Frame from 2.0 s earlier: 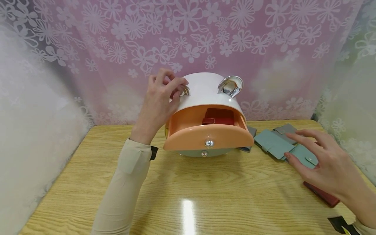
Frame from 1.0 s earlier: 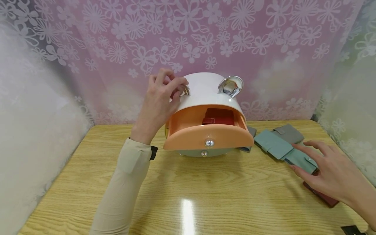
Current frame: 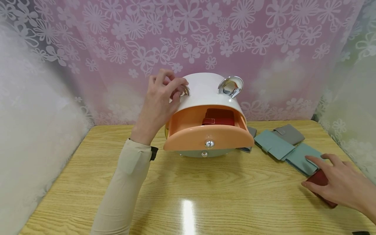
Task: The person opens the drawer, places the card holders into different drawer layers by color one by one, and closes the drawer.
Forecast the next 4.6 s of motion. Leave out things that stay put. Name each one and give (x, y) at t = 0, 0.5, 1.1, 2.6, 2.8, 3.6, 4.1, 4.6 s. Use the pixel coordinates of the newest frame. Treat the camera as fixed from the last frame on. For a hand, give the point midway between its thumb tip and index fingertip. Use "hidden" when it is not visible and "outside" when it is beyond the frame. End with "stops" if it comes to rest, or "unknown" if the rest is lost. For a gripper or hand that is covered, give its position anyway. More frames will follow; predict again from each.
red card holder: (324, 185) (324, 185) (324, 186) (325, 181) (325, 180) (331, 173) (332, 170) (326, 161)
right hand: (307, 171) (314, 179) (313, 180) (314, 174) (320, 173) (332, 169) (341, 167) (336, 161)

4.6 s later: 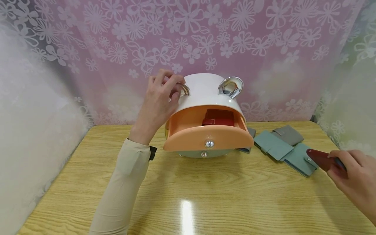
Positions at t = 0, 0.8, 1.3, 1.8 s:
red card holder: (326, 161) (318, 152) (310, 144) (304, 138)
right hand: (335, 162) (330, 155) (327, 151) (325, 149)

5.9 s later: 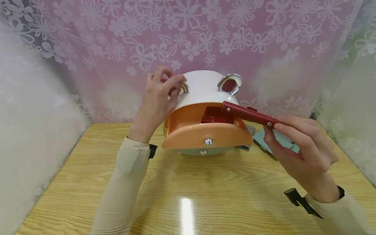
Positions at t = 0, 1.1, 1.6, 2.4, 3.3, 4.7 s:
red card holder: (251, 115) (226, 116) (219, 116) (215, 119) stops
right hand: (278, 131) (251, 126) (244, 125) (237, 130) (222, 151) (212, 146)

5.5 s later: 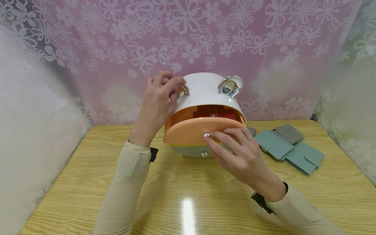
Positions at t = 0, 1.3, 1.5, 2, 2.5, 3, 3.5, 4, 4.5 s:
orange drawer: (206, 131) (206, 124) (206, 123) (206, 121) (205, 118) stops
right hand: (211, 142) (210, 134) (210, 133) (209, 130) (210, 128) (210, 126) (209, 126) (210, 138) (207, 145)

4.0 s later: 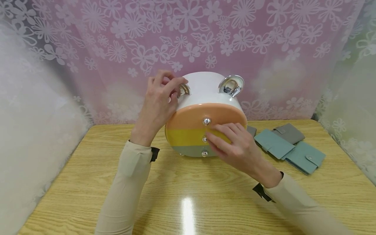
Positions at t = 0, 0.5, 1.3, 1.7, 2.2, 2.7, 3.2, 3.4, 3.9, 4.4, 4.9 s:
yellow drawer: (206, 138) (206, 138) (206, 137) (205, 138) (206, 139) (207, 140) (207, 141) (207, 142) (207, 144) (207, 145) (208, 147)
right hand: (210, 138) (207, 145) (206, 143) (206, 144) (207, 146) (207, 147) (207, 149) (207, 150) (208, 151) (208, 153) (209, 156)

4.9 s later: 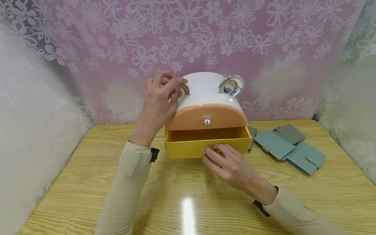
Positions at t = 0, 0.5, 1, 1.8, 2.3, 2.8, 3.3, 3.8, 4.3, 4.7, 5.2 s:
yellow drawer: (208, 148) (208, 148) (208, 151) (209, 154) (209, 155) (209, 157) stops
right hand: (209, 156) (209, 158) (209, 160) (209, 166) (210, 169) (211, 172) (211, 173) (213, 171) (217, 170) (223, 165) (232, 161)

